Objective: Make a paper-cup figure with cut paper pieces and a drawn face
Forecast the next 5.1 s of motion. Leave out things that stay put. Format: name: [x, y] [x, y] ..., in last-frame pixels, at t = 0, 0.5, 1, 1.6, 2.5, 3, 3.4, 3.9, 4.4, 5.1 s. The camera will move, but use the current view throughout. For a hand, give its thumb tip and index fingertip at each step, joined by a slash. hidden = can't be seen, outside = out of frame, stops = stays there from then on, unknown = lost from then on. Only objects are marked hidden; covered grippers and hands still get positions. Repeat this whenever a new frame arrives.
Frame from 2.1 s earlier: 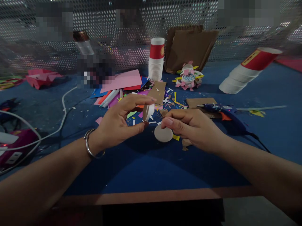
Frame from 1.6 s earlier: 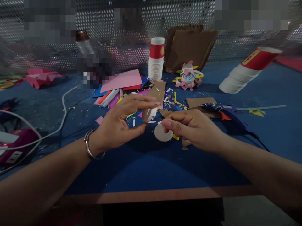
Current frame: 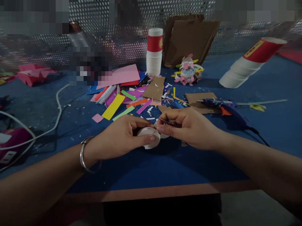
white paper cup base: [149, 137] [147, 127] [147, 127] [149, 129] [149, 126] [142, 127] [141, 129] [140, 129] [156, 125] [154, 122]
white paper cup base: [164, 134] [164, 134] [164, 134] [164, 134] [164, 134] [164, 134] [164, 134] [165, 129] [169, 130] hidden
small metal scissors: [169, 122] [164, 119] [162, 120] [163, 121] [163, 119] [163, 116] [167, 117] [168, 116] [170, 114] [170, 109]
left hand: [159, 140]/[156, 141] [156, 124]/[153, 133] [158, 128]/[154, 135] [160, 129]/[154, 139] [162, 126]/[158, 135] [152, 122]/[149, 120] [149, 124]/[146, 123] [148, 142]/[144, 122] [167, 139]/[155, 118] [161, 135]/[156, 112]
right hand: [153, 130]/[160, 132] [156, 122]/[159, 124] [156, 127]/[160, 128] [157, 126]/[165, 131] [156, 121]/[164, 131] [160, 114]/[172, 119] [158, 121]/[172, 122] [170, 123]/[170, 122] [168, 120]/[169, 121] [159, 116]/[164, 118]

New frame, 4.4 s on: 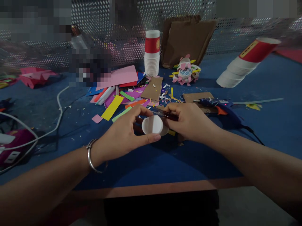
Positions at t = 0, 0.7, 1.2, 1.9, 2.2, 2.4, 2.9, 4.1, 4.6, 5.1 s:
white paper cup base: [152, 125] [150, 122] [151, 120] [151, 119] [152, 121] [152, 121] [151, 117] [147, 119] [149, 120] [151, 121]
white paper cup base: [164, 129] hidden hidden hidden hidden hidden hidden [153, 117] [155, 119] [157, 121]
left hand: [162, 138]/[152, 118] [157, 134]/[153, 113] [158, 135]/[153, 113] [155, 128]/[152, 109] [155, 131]/[152, 114] [157, 131]/[153, 113] [152, 124]/[152, 111] [154, 134]/[142, 127] [157, 135]/[143, 130] [160, 139]/[148, 132]
right hand: [165, 120]/[165, 121] [155, 116]/[161, 118] [160, 117]/[160, 115] [161, 117]/[163, 117] [162, 118]/[162, 117] [161, 117]/[163, 115] [155, 117]/[161, 117] [158, 117]/[159, 115] [161, 116]/[165, 117] [163, 119]/[166, 119]

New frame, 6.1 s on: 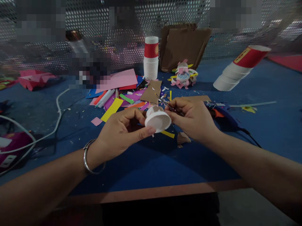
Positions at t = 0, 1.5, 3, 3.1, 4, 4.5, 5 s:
white paper cup base: [153, 114] [148, 111] [150, 119] [150, 119] [149, 117] [149, 118] [147, 125]
white paper cup base: [159, 122] [159, 112] hidden hidden hidden hidden hidden
small metal scissors: [172, 109] [175, 104] [164, 107] [164, 107] [169, 109] [167, 114] [170, 121]
left hand: [156, 130]/[144, 127] [155, 124]/[142, 123] [154, 124]/[155, 112] [153, 123]/[155, 113] [147, 120]/[149, 110] [147, 125]/[146, 116] [143, 132]/[152, 130]
right hand: [164, 113]/[169, 117] [167, 109]/[174, 112] [155, 115]/[158, 117] [155, 113]/[158, 119] [157, 122]/[160, 117] [156, 124]/[157, 121] [157, 129]/[155, 125]

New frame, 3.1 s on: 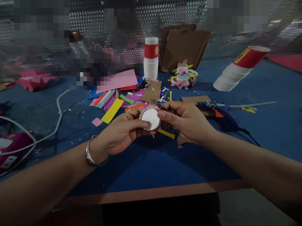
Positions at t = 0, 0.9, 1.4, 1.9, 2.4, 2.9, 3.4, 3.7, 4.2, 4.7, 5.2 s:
white paper cup base: [150, 119] [150, 117] [149, 119] [147, 126] [142, 112] [141, 112] [141, 114] [141, 115] [139, 112] [143, 117] [143, 118]
small metal scissors: [164, 108] [169, 109] [168, 115] [170, 121] [164, 112] [158, 120] [154, 124] [154, 124] [154, 123] [157, 121] [157, 122]
left hand: [153, 124]/[156, 113] [147, 121]/[149, 111] [148, 125]/[146, 117] [144, 133]/[153, 131] [146, 124]/[148, 99] [144, 127]/[141, 101] [145, 124]/[148, 103] [146, 127]/[148, 105] [145, 124]/[145, 104] [146, 127]/[152, 109] [145, 125]/[152, 113]
right hand: [155, 114]/[158, 119] [157, 123]/[160, 118] [156, 125]/[157, 121] [157, 130]/[155, 126] [160, 115]/[157, 115] [152, 126]/[160, 132] [151, 127]/[157, 134] [152, 129]/[158, 135] [152, 128]/[159, 134] [155, 120]/[165, 131] [156, 121]/[166, 132]

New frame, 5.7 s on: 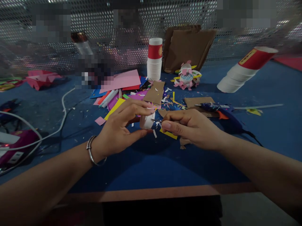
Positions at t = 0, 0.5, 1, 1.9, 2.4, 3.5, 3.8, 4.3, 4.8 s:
white paper cup base: [147, 119] [147, 116] [145, 121] [151, 144] [151, 142] [150, 139] [150, 141] [150, 140] [149, 139]
small metal scissors: [161, 122] [161, 123] [167, 119] [170, 129] [169, 128] [170, 125] [166, 124] [170, 125] [171, 125]
left hand: [152, 132]/[156, 115] [146, 123]/[155, 117] [152, 128]/[155, 120] [168, 149]/[161, 147] [163, 143]/[157, 146] [163, 140]/[157, 141] [165, 143]/[158, 145] stops
right hand: [160, 124]/[168, 134] [160, 124]/[171, 135] [157, 128]/[164, 126] [156, 139]/[163, 138] [159, 133]/[160, 134] [154, 135]/[162, 134] stops

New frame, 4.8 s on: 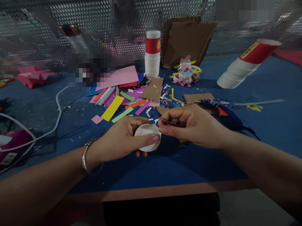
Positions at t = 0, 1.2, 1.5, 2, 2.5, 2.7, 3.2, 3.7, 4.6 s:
white paper cup base: [147, 137] [146, 141] [148, 133] [148, 133] [143, 119] [146, 120] [149, 125] [148, 126] [147, 130]
small metal scissors: [170, 123] [167, 125] [168, 118] [170, 119] [162, 115] [163, 118] [166, 123] [166, 120] [164, 118]
left hand: [162, 144]/[156, 141] [163, 147]/[155, 142] [163, 134]/[156, 135] [164, 135]/[156, 135] [151, 118]/[152, 118] [155, 121]/[156, 119] [159, 130]/[155, 129] [158, 126]/[156, 127] [159, 125]/[155, 133]
right hand: [154, 134]/[161, 132] [155, 139]/[160, 137] [155, 128]/[162, 129] [156, 126]/[164, 130] [157, 125]/[161, 124] [158, 126]/[160, 123] [158, 132]/[167, 131] [158, 127]/[168, 130] [157, 127]/[174, 132]

